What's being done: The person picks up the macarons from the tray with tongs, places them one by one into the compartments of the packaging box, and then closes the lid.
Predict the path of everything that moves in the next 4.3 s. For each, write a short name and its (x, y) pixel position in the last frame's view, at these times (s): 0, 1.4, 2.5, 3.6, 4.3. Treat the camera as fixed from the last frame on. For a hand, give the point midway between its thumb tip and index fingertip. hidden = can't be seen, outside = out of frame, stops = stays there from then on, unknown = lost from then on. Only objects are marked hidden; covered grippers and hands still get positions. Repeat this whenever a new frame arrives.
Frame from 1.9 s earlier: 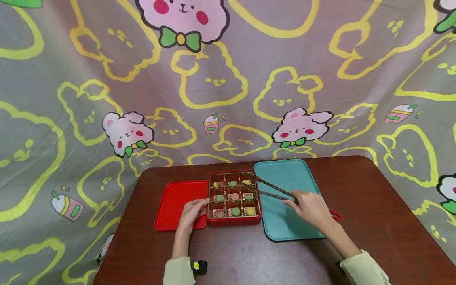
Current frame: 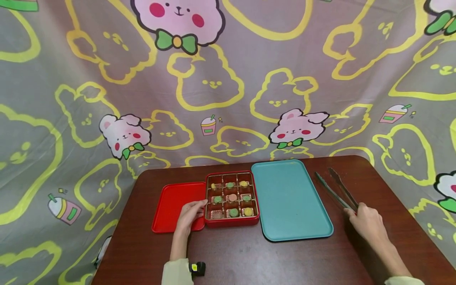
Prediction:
red square box lid: (179, 206) (179, 206) (178, 208) (167, 218) (169, 205)
left hand: (206, 203) (152, 208) (151, 219) (139, 226) (141, 215)
right hand: (354, 212) (294, 190) (200, 230) (187, 226) (194, 211)

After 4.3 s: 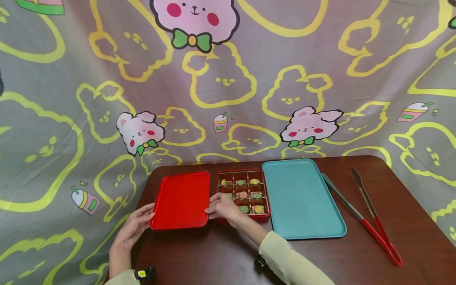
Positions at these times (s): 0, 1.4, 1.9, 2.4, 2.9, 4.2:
red square box lid: (182, 200) (234, 178) (239, 185) (241, 188) (242, 191) (241, 192)
left hand: (154, 209) (207, 171) (212, 180) (217, 184) stops
right hand: (205, 207) (263, 174) (263, 184) (264, 188) (263, 192) (263, 184)

